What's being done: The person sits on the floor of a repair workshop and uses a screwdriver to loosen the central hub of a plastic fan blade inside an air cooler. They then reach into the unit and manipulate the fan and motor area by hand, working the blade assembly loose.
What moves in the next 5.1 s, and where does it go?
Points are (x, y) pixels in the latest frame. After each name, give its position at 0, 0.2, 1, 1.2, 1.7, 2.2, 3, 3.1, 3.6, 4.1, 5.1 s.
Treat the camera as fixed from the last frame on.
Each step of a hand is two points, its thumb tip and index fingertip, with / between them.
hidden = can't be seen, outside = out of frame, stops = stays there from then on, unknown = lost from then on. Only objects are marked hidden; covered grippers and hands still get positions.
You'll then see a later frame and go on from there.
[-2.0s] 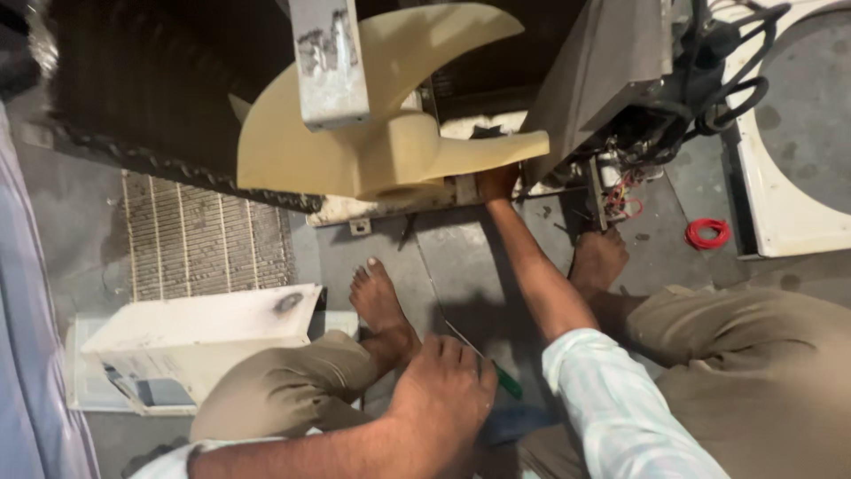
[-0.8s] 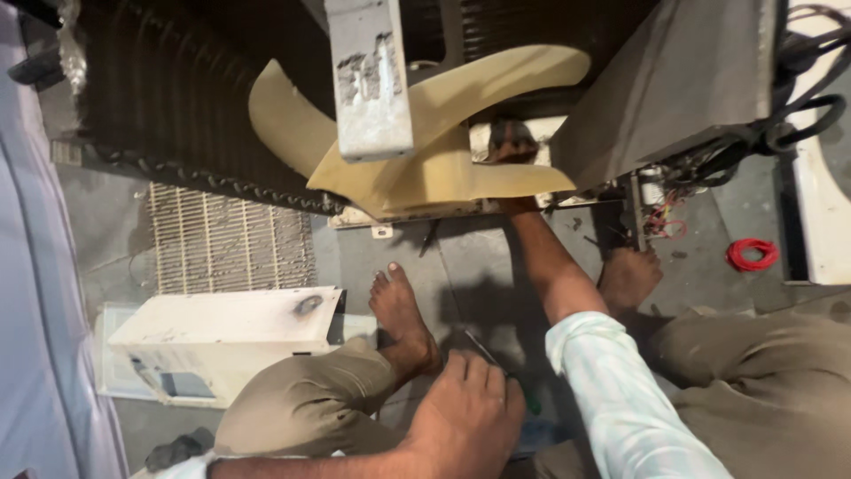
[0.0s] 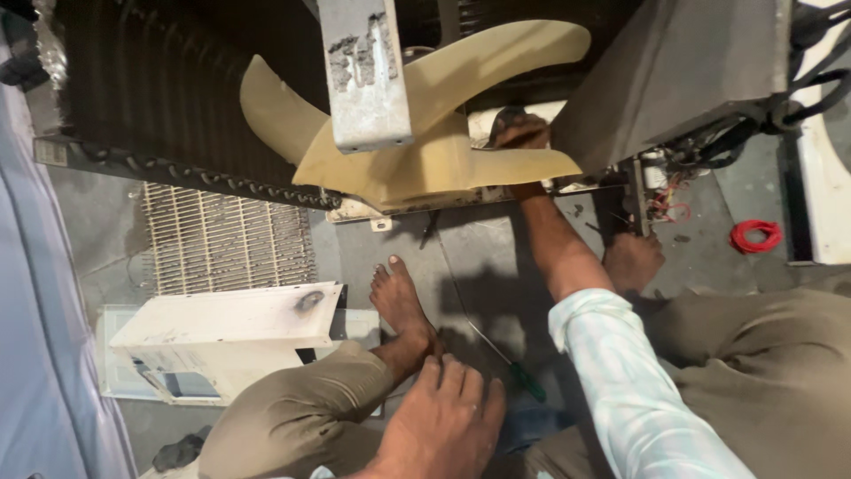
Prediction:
dark cleaning rag: (511, 122) (513, 134) (502, 160) (499, 166) (491, 183) (484, 183) (501, 180) (539, 176) (487, 115) (505, 119) hidden
left hand: (482, 423)/(488, 384) (488, 416)/(495, 376) (488, 434)/(508, 367) (506, 422)/(510, 370) (509, 423)/(511, 371) (503, 426)/(513, 374) (493, 427)/(502, 372) (500, 427)/(500, 380) (497, 417)/(496, 375) (480, 399)/(481, 354) (483, 421)/(492, 360)
right hand: (498, 128)/(516, 111) (485, 148)/(493, 137) (488, 152)/(494, 150) (478, 148)/(483, 142) (485, 172)/(501, 150) (482, 182)/(479, 175) (512, 159)/(515, 156) (525, 156)/(529, 150) (467, 154)/(464, 124) (485, 129)/(507, 104) (464, 171)/(469, 151)

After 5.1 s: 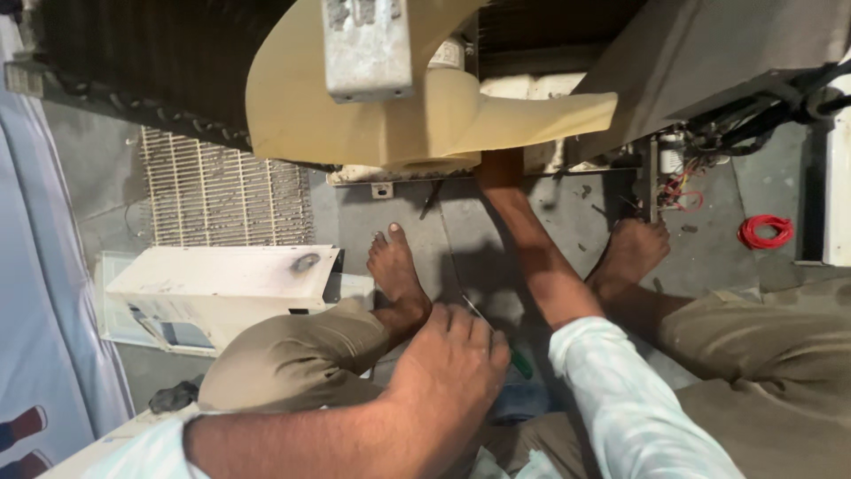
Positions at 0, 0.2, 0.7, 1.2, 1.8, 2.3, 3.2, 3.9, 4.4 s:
left hand: (467, 393)/(482, 335) (472, 385)/(486, 330) (470, 395)/(478, 347) (483, 369)/(481, 344) (485, 362)/(481, 342) (481, 362)/(472, 351) (482, 354)/(467, 339) (490, 366)/(478, 353) (484, 361)/(472, 350)
right hand: (472, 141)/(479, 119) (465, 153)/(472, 127) (490, 149)/(493, 138) (476, 141)/(476, 113) (442, 141)/(447, 104) (443, 141)/(450, 121) (463, 144)/(469, 122) (449, 153)/(450, 132) (435, 161)/(442, 151)

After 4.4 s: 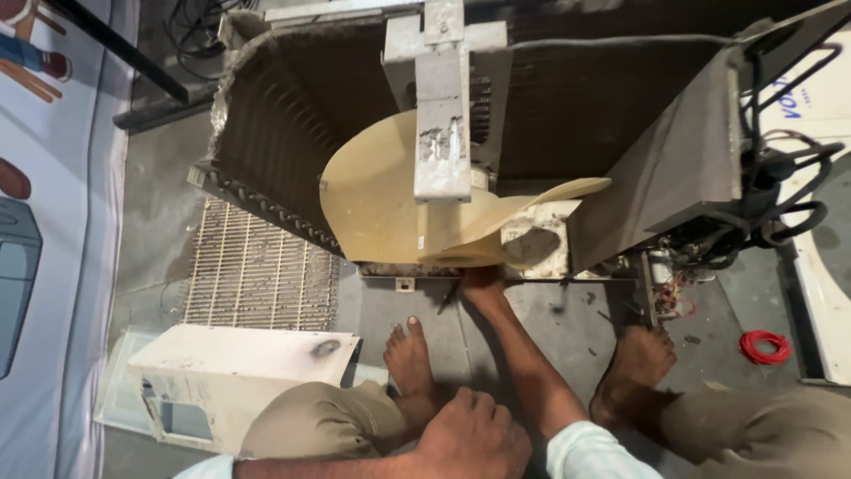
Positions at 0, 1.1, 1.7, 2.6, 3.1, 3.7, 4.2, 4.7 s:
yellowish plastic fan blade: (445, 220) (463, 221) (461, 226) (467, 222) (472, 215) (481, 211) (489, 217) (495, 220)
left hand: (504, 452)/(491, 440) (508, 478)/(508, 438) (497, 469)/(498, 437) outside/(499, 425) outside/(501, 440) outside/(479, 445) outside/(456, 446) outside/(460, 472)
right hand: (455, 262)/(461, 254) (455, 257)/(465, 243) (456, 231)/(464, 209) (510, 239)/(524, 225) (457, 257)/(462, 245) (416, 259)/(420, 248) (395, 247)/(397, 239) (389, 238)/(392, 230)

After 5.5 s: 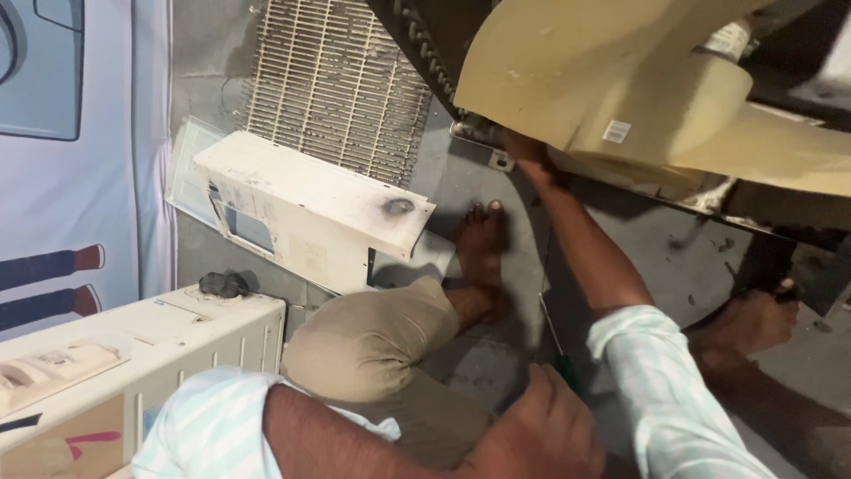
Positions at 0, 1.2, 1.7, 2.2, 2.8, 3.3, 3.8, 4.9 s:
yellowish plastic fan blade: (672, 100) (669, 96) (672, 105) (694, 111) (674, 103) (670, 102) (667, 88) (653, 104)
dark cleaning rag: (484, 132) (488, 132) hidden hidden (464, 135) (504, 141) (522, 138) hidden
left hand: (579, 437)/(567, 410) (586, 445)/(571, 415) (566, 427)/(550, 410) (594, 448)/(576, 422) (592, 439)/(582, 399) (565, 436)/(566, 382) (591, 469)/(602, 411) (544, 438)/(565, 366)
right hand: (503, 111)/(504, 98) (514, 125)/(512, 111) (493, 97)/(495, 82) (498, 102)/(495, 87) (469, 148)/(465, 129) (496, 143)/(507, 143) (511, 137)/(525, 128) (511, 141)/(522, 136)

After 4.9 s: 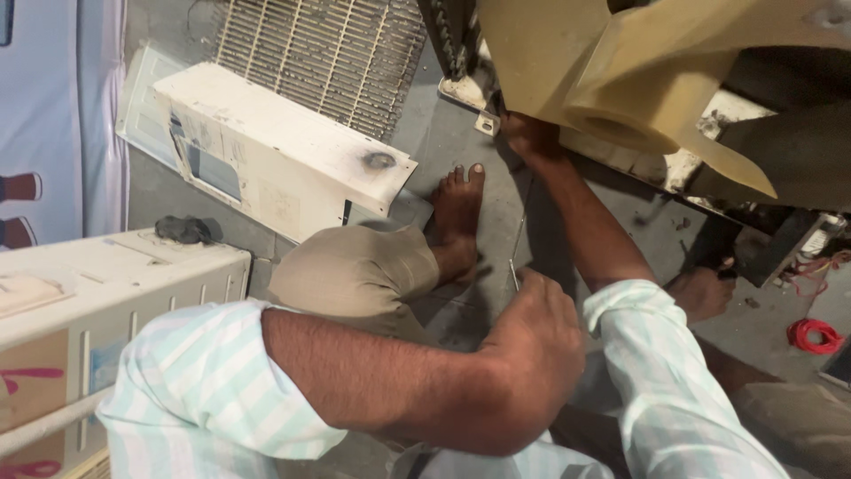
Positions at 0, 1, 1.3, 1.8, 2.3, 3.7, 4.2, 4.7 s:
yellowish plastic fan blade: (638, 80) (656, 70) (658, 71) (649, 70) (651, 73) (651, 83) (645, 77) (651, 70)
dark cleaning rag: hidden (559, 144) (546, 128) (508, 112) (549, 160) (553, 133) (546, 129) (548, 172)
left hand: (514, 375)/(539, 312) (519, 420)/(544, 357) (515, 414)/(543, 350) (524, 407)/(548, 344) (517, 406)/(546, 340) unknown
right hand: (500, 104)/(510, 100) (571, 146)/(573, 140) (543, 136)/(553, 108) (499, 127)/(495, 112) (544, 140)/(540, 120) (560, 142)/(553, 119) (562, 131)/(562, 113) (584, 166)/(586, 147)

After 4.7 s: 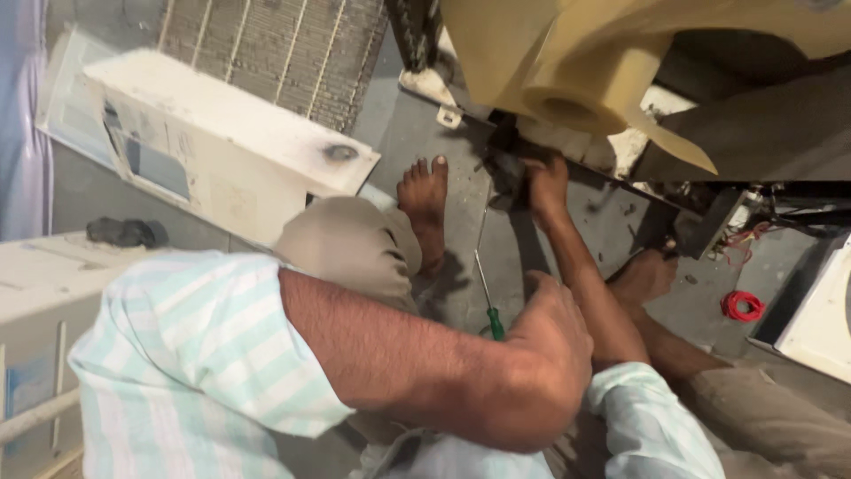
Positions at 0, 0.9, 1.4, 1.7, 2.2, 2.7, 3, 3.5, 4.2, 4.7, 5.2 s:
dark cleaning rag: (508, 162) (515, 128) (486, 121) (469, 117) (492, 133) (492, 135) (530, 150) (507, 130) (436, 99) (495, 126) (493, 149)
right hand: (540, 155)/(542, 138) (508, 111)/(515, 99) (479, 92)/(485, 79) (461, 119)/(466, 92) (467, 122)/(478, 95) (523, 148)/(529, 143) (592, 152)/(595, 145) (508, 138)/(523, 113) (460, 118)/(465, 91) (514, 135)/(514, 110) (513, 159)/(521, 154)

